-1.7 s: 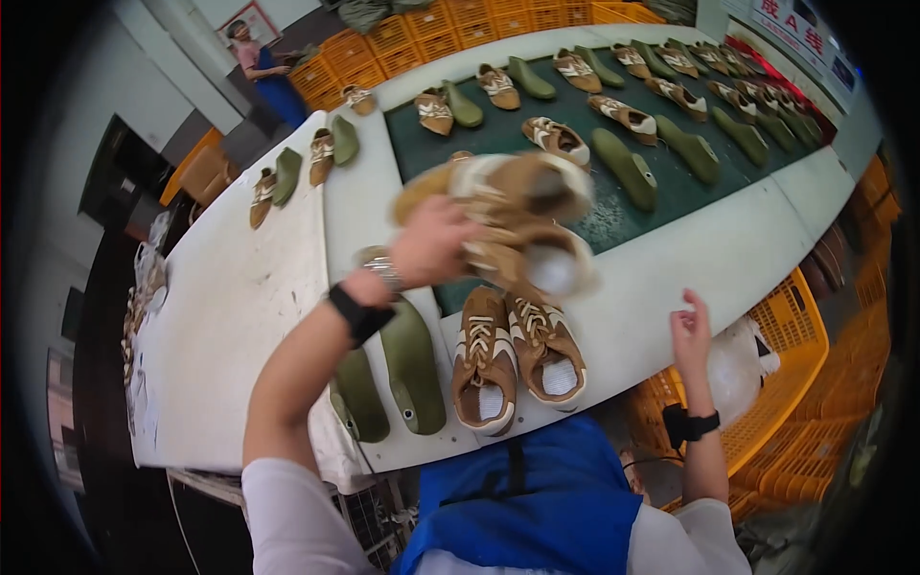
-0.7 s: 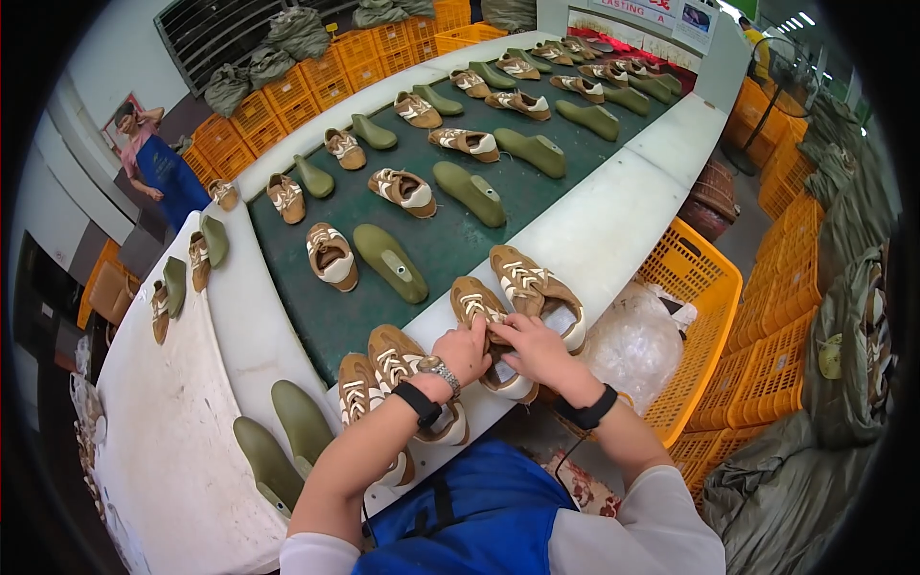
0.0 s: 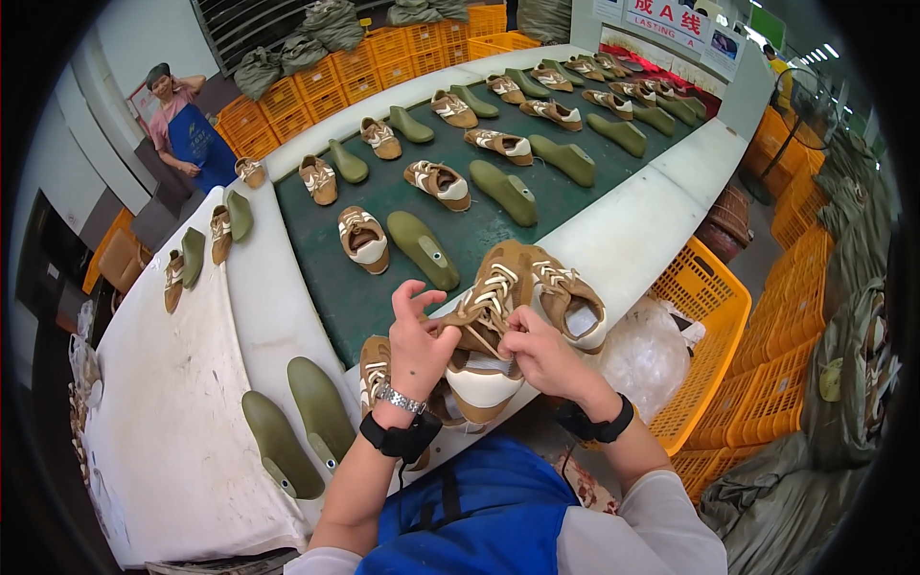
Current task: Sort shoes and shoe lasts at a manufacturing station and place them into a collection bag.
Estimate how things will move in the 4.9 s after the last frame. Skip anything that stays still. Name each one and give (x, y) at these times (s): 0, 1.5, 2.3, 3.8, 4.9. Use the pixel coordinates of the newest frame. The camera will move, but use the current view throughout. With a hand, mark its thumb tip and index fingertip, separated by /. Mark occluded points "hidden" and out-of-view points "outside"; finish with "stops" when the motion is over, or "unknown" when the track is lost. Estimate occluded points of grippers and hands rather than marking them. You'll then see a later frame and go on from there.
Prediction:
brown sneaker with white stripes: (568, 299) (536, 281) (449, 321) (544, 311) (544, 311)
brown sneaker with white stripes: (489, 328) (498, 359) stops
green shoe last: (322, 411) (322, 411) (322, 411) (301, 418) (342, 287)
left hand: (455, 321)/(426, 287) (513, 356)/(499, 314) (430, 355)/(417, 323) (342, 453)/(317, 422) (328, 335)/(317, 305)
right hand: (514, 349)/(501, 351) (569, 290)/(564, 260) (477, 349)/(452, 340) (572, 304)/(570, 287) (582, 308)/(582, 306)

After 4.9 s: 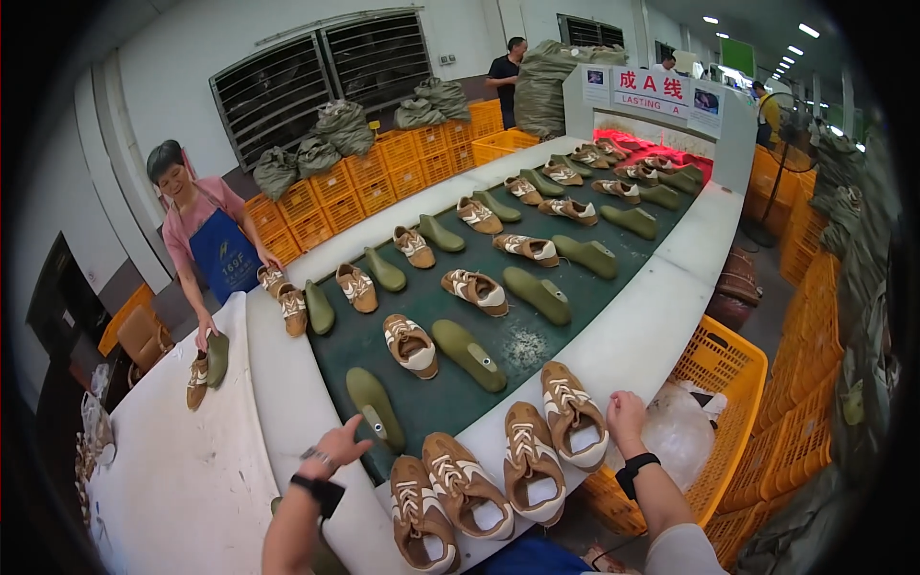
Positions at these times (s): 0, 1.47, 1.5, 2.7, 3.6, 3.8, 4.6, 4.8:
brown sneaker with white stripes: (572, 414) (572, 414) (572, 414) (572, 414) (572, 414) (572, 414) (423, 368) (359, 382)
green shoe last: (309, 538) (312, 505) (313, 504) (294, 485) (313, 520) stops
left hand: (367, 445)/(354, 416) (322, 525)/(305, 507) (323, 524)/(306, 506) (317, 535)/(296, 515) (323, 538)/(305, 520) (321, 536)/(302, 517) (327, 536)/(307, 516) (329, 540)/(309, 522)
right hand: (613, 402)/(613, 400) (638, 395)/(637, 390) (640, 396)/(639, 390) (626, 397)/(626, 393) (638, 394)/(638, 389) (641, 384)/(641, 376) (475, 405)/(473, 377) (372, 391)/(371, 371)

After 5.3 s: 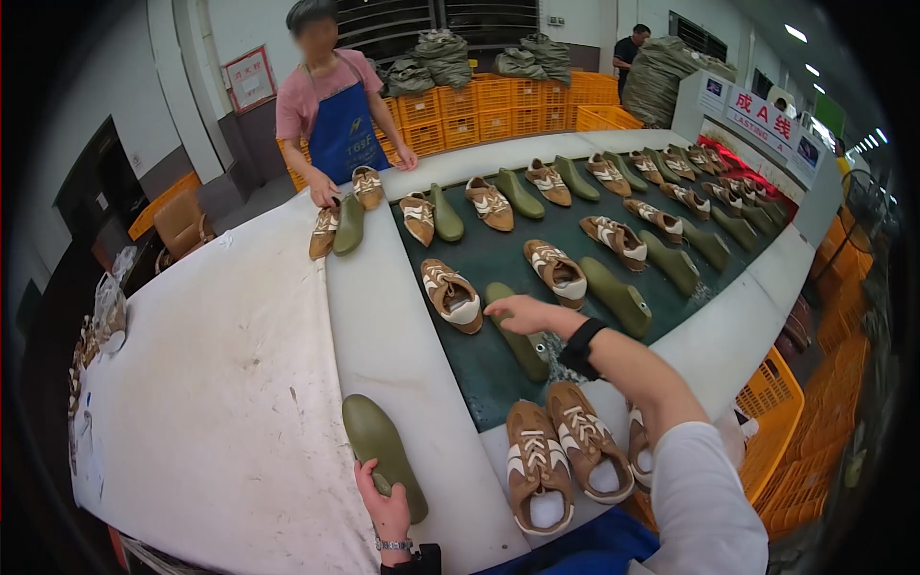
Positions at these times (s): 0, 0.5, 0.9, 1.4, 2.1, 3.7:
brown sneaker with white stripes: (640, 443) (640, 443) (641, 421) (620, 419) (619, 416) (682, 374)
green shoe last: (384, 456) (378, 452) (383, 458) (436, 467) (438, 467) hidden
left hand: (395, 488)/(377, 462) (378, 472)/(362, 446) (391, 481)/(378, 455) (448, 496)/(430, 473) (451, 495)/(434, 472) unknown
right hand: (506, 325)/(487, 312) (659, 447)/(653, 419) (649, 434)/(652, 411) (639, 429)/(635, 406) (638, 427)/(633, 407) (683, 397)/(681, 373)

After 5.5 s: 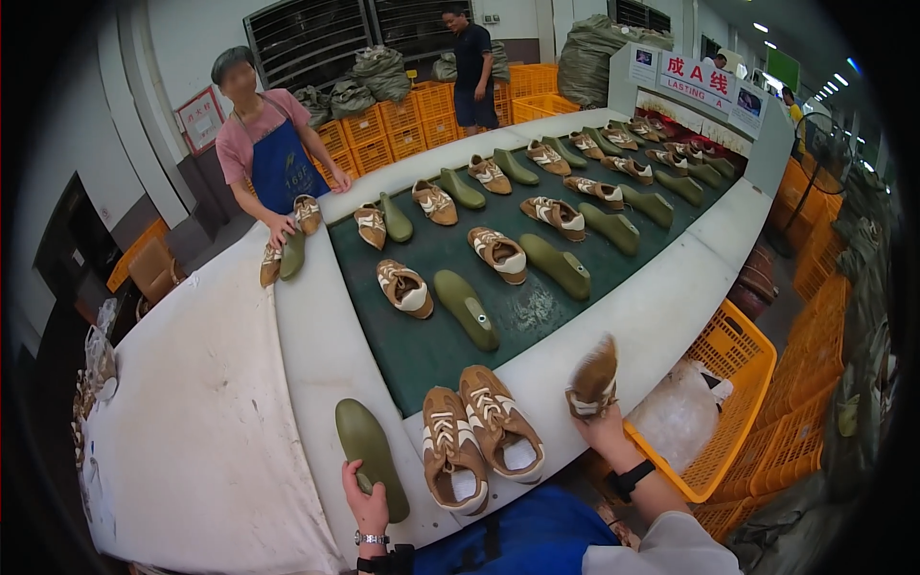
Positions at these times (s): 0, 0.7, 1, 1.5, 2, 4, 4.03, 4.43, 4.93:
brown sneaker with white stripes: (594, 379) (597, 346) (585, 330) (559, 355) (554, 361) (591, 354) stops
green shoe last: (371, 459) (373, 457) (367, 457) (367, 455) (380, 457) (414, 341) (413, 341) (401, 349) (411, 345)
left hand: (377, 487)/(360, 465) (377, 484)/(361, 462) (381, 482)/(362, 462) (382, 480)/(365, 457) (374, 485)/(358, 461) (405, 356)/(398, 339) (403, 355)/(395, 338) (393, 356)/(374, 338) (422, 395)/(410, 367)
right hand: (575, 409)/(579, 389) (564, 418)/(573, 408) (571, 396)/(582, 392) (557, 413)/(573, 405) (559, 411)/(570, 398) (578, 412)/(602, 390) stops

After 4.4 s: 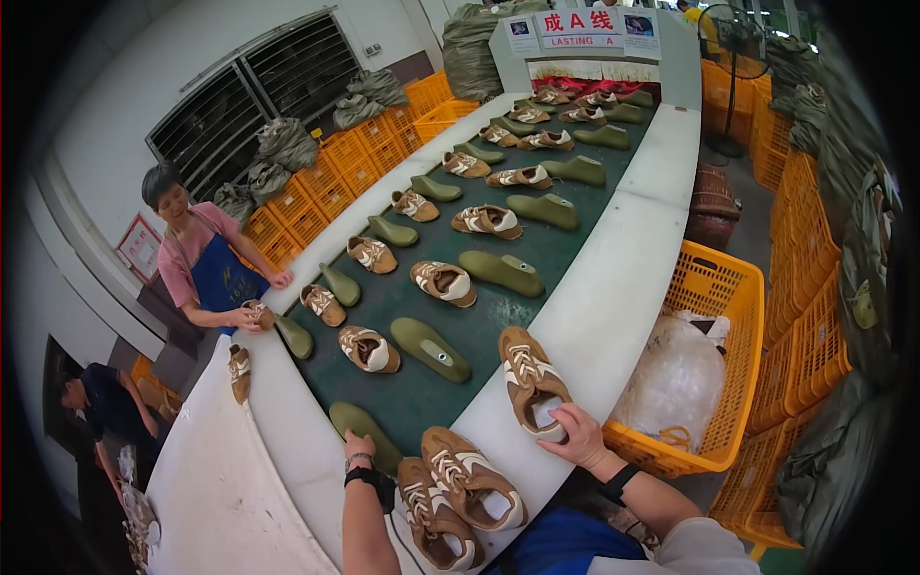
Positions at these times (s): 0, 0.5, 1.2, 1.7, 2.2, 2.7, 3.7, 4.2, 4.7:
brown sneaker with white stripes: (533, 382) (536, 382) (537, 381) (539, 380) (538, 380) (538, 379) (539, 377) (484, 379) (374, 425)
left hand: (368, 437)/(346, 426) (403, 465)/(385, 442) (377, 532)/(338, 497) (383, 532)/(341, 496) unknown
right hand: (541, 440)/(553, 413) (543, 439)/(554, 412) (547, 435)/(558, 408) (550, 434)/(560, 406) (549, 435)/(560, 406) (550, 433)/(561, 405) (558, 427)/(567, 400) (497, 403)/(499, 372) (367, 439)/(375, 415)

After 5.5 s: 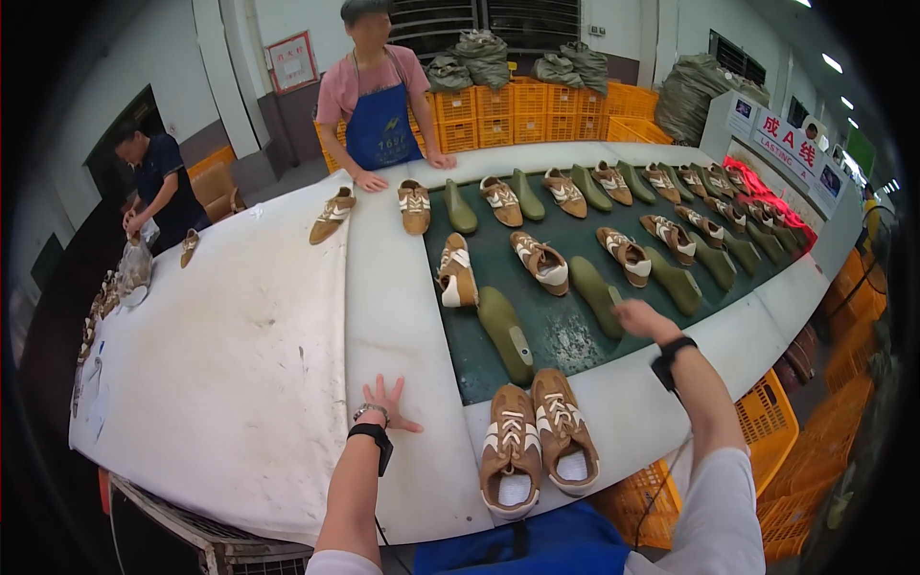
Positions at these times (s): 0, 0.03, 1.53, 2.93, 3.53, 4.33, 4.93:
brown sneaker with white stripes: (457, 270) (457, 270) (459, 288) (466, 301) stops
brown sneaker with white stripes: (510, 450) (510, 450) (510, 450) (379, 266) (501, 436) (500, 436) (454, 413)
right hand: (616, 317)/(605, 310) (634, 330)/(625, 323) (652, 381)/(656, 363) (644, 434)/(648, 415) (615, 454)/(622, 431) (546, 492)/(558, 480) (555, 491)/(568, 483)

